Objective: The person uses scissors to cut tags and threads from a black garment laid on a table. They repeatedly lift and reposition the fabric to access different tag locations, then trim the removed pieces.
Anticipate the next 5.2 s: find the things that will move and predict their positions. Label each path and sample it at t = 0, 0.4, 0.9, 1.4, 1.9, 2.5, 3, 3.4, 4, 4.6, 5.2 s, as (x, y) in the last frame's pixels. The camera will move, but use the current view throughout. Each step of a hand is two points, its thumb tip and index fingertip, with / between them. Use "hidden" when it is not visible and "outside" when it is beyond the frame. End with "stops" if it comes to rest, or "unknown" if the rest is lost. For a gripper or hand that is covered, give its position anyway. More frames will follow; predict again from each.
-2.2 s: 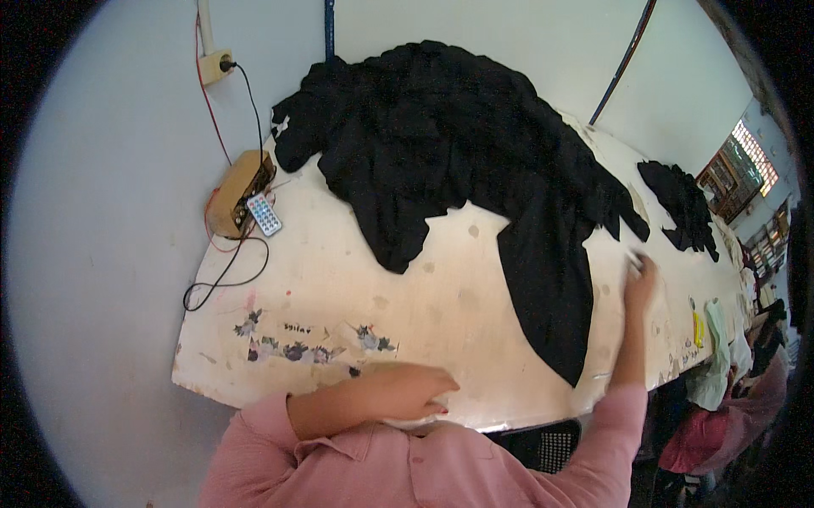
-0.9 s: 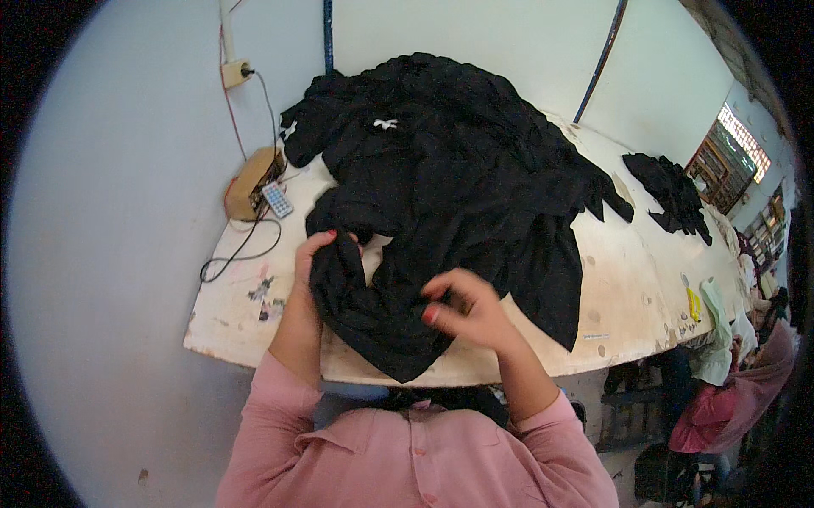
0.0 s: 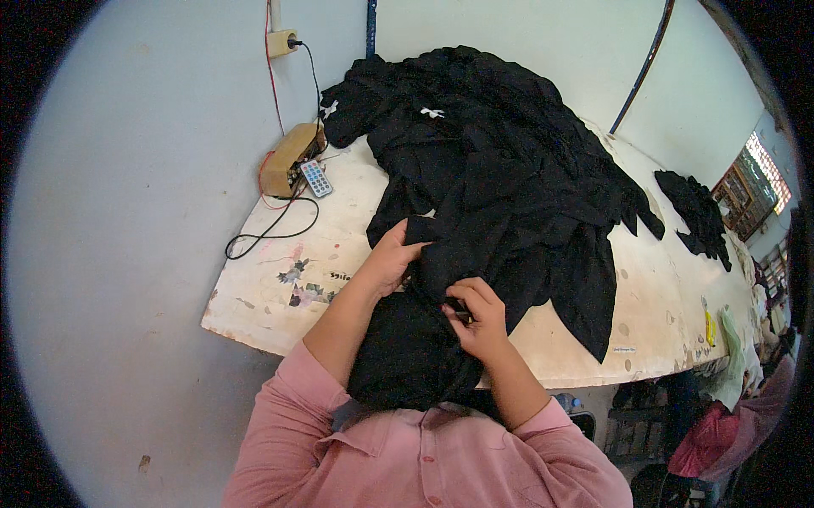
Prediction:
black garment: (432, 298) (431, 307) (416, 307) (420, 301) (411, 322) (441, 287) (453, 317) (435, 325) (438, 326) (455, 311) (465, 317)
yellow-handled thread snips: (458, 310) (475, 270) (470, 264) (463, 278) (428, 311) (497, 250) (495, 292) (460, 292) (459, 288) (528, 289) (530, 297)
left hand: (428, 246)/(435, 221) (427, 224)/(438, 224) (353, 192)/(382, 196) (402, 219)/(396, 202) (429, 251)/(425, 225) (421, 228)/(413, 190) (438, 282)/(436, 270) (426, 285)/(427, 276) (432, 290)/(437, 289) (409, 283)/(406, 277) (452, 312)/(444, 294)
right hand: (446, 310)/(449, 289) (449, 270)/(459, 253) (446, 259)/(468, 245) (448, 283)/(445, 245) (435, 312)/(415, 284) (473, 244)/(476, 242) (485, 298)/(508, 264) (454, 302)/(466, 274) (455, 297)/(464, 273) (511, 276)/(507, 270) (511, 272)/(524, 264)

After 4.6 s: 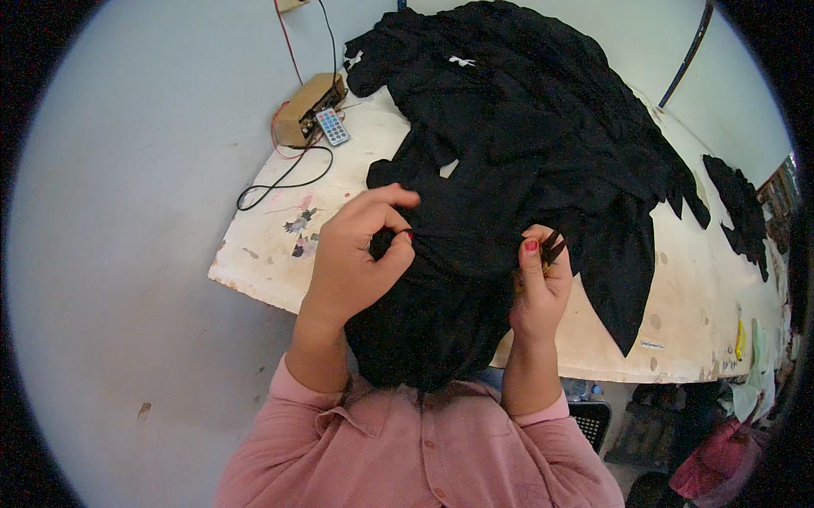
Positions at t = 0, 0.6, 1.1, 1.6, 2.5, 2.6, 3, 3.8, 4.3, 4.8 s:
black garment: (458, 273) (470, 282) (465, 314) (455, 292) (455, 293) (455, 294) (454, 293) (453, 291) (458, 294) (465, 293)
yellow-handled thread snips: (548, 257) (549, 266) (515, 291) (492, 262) (489, 263) (488, 265) (489, 267) (506, 259) (488, 254) (515, 245)
left hand: (405, 236)/(402, 230) (455, 274)/(450, 252) (476, 271)/(481, 263) (449, 244)/(459, 241) (450, 250)/(460, 253) (451, 250)/(459, 254) unknown
right hand: (529, 238)/(525, 232) (529, 234)/(546, 227) (486, 267)/(493, 250) (488, 275)/(503, 233) (493, 279)/(493, 245) (493, 280)/(491, 248) (502, 281)/(496, 254) (473, 256)/(501, 230) (489, 269)/(491, 233) (507, 252)/(514, 224)

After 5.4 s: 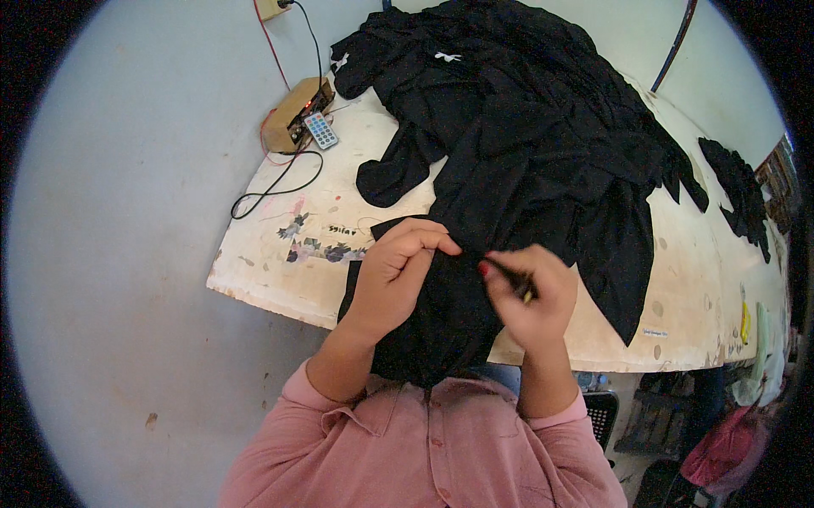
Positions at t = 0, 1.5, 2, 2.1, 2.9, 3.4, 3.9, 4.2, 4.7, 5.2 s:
black garment: (455, 290) (473, 283) (444, 284) (454, 288) (472, 302) (474, 306) (471, 300) (471, 300) (466, 291) (460, 296)
yellow-handled thread snips: (515, 281) (546, 284) (530, 323) (547, 273) (547, 262) (535, 259) (525, 264) (528, 245) (521, 252) (498, 264)
left hand: (434, 249)/(447, 244) (456, 296)/(450, 268) (407, 236)/(404, 218) (423, 247)/(416, 230) (457, 276)/(449, 207) (467, 295)/(458, 222) (462, 275)/(464, 235) (466, 266)/(469, 228) (452, 249)/(457, 235) (456, 250)/(469, 251)
right hand: (484, 273)/(491, 250) (532, 284)/(532, 250) (492, 343)/(491, 306) (489, 279)/(518, 225) (507, 242)/(505, 243) (500, 236)/(503, 230) (491, 258)/(492, 247) (501, 235)/(491, 245) (502, 272)/(516, 217) (498, 276)/(500, 242)

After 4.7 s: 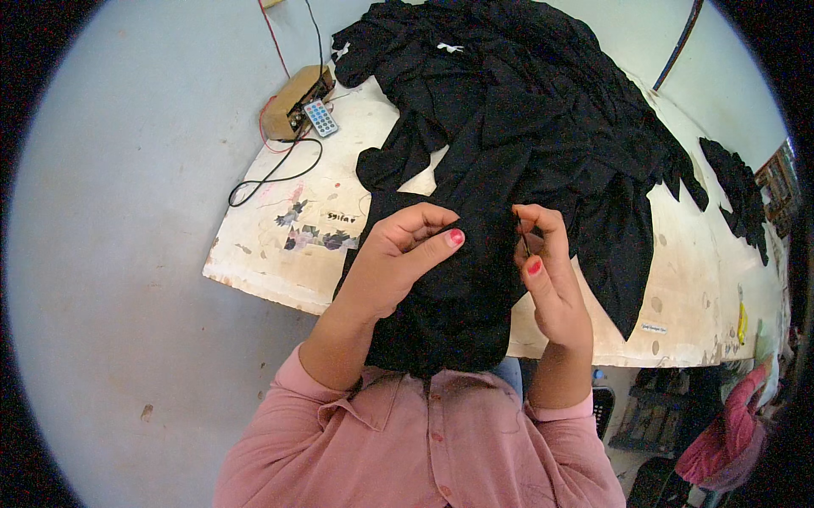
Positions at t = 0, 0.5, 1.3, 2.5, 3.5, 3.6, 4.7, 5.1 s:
black garment: (468, 279) (462, 284) (469, 286) (466, 274) (469, 301) (469, 301) (469, 273) (455, 283)
yellow-handled thread snips: (524, 241) (501, 253) (502, 239) (549, 342) (503, 260) (503, 260) (536, 270) (511, 281)
left hand: (454, 237)/(459, 223) (458, 237)/(471, 238) (470, 242)/(471, 228) (451, 231)/(452, 219) (469, 277)/(470, 234) (470, 276)/(470, 234) (439, 231)/(446, 221) (454, 248)/(452, 217)
right hand: (505, 260)/(519, 206) (501, 265)/(503, 230) (502, 252)/(509, 217) (532, 380)/(491, 339) (508, 273)/(507, 240) (509, 273)/(508, 239) (504, 264)/(513, 228) (479, 281)/(494, 219)

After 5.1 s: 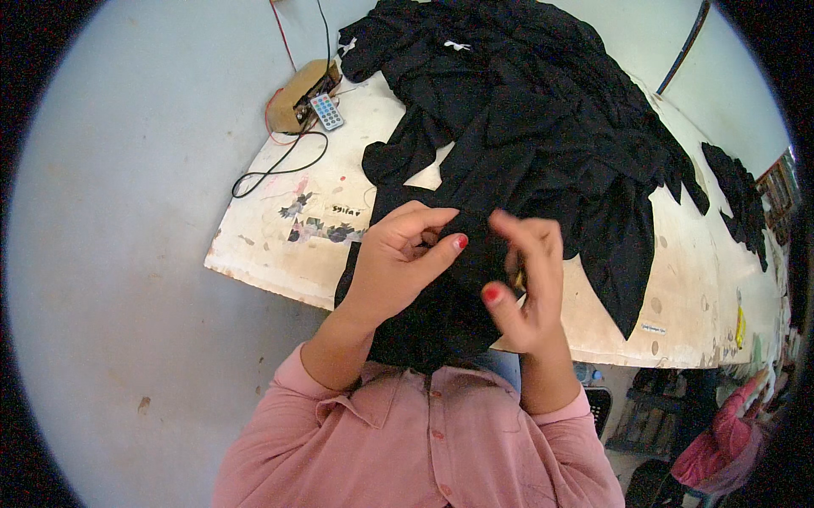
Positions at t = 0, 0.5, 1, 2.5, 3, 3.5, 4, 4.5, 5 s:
black garment: (460, 277) (463, 291) (463, 289) (465, 287) (460, 294) (469, 275) (468, 269) (455, 262) (453, 258)
yellow-handled thread snips: (518, 276) (486, 233) (486, 235) (498, 242) (488, 243) (542, 235) (536, 227) (520, 277) (545, 286)
left hand: (460, 242)/(459, 212) (467, 254)/(477, 230) (470, 254)/(477, 225) (469, 234)/(455, 233) (464, 243)/(457, 241) (461, 226)/(443, 222) (449, 223)/(457, 222) (437, 199)/(451, 192) (423, 181)/(449, 193)
right hand: (486, 275)/(501, 214) (490, 253)/(495, 215) (489, 255)/(496, 217) (492, 256)/(505, 230) (490, 255)/(499, 231) (505, 235)/(527, 210) (503, 222)/(505, 219) (496, 263)/(498, 242) (501, 298)/(508, 289)

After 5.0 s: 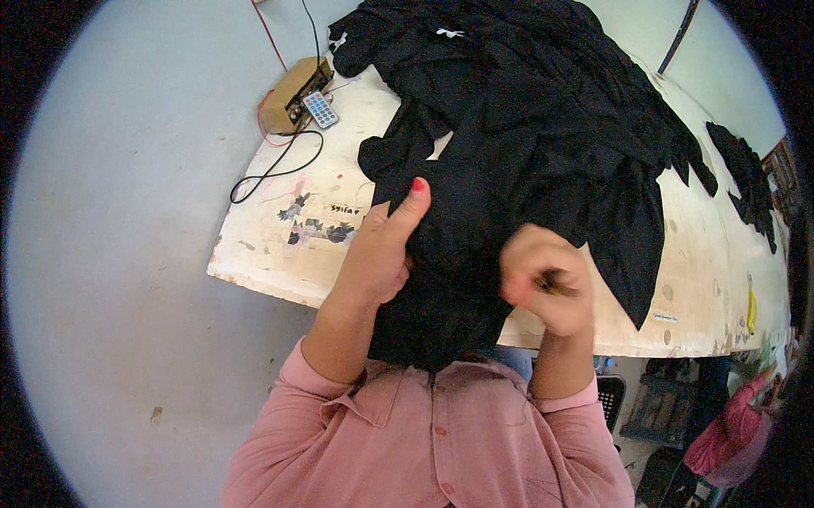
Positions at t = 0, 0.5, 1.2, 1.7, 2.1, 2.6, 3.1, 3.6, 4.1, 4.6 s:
black garment: (455, 254) (463, 250) (474, 273) (468, 264) (468, 276) (476, 269) (471, 264) (482, 265) (474, 256) (461, 249)
yellow-handled thread snips: (552, 282) (556, 239) (585, 229) (547, 279) (572, 258) (547, 259) (585, 267) (557, 245) (559, 233) (539, 278)
left hand: (419, 176)/(449, 187) (412, 193)/(436, 171) (499, 241)/(501, 216) (486, 208)/(498, 192) (478, 209)/(495, 204) (464, 206)/(500, 201) (445, 210)/(459, 181) (456, 260)/(488, 199) (439, 263)/(478, 184) (439, 274)/(485, 177)
right hand: (506, 296)/(513, 286) (537, 218)/(528, 217) (545, 212)/(543, 200) (523, 260)/(514, 234) (528, 250)/(527, 248) (516, 253)/(517, 242) (556, 270)/(562, 266) (514, 226)/(538, 195) (522, 217)/(527, 208) (479, 262)/(501, 238)

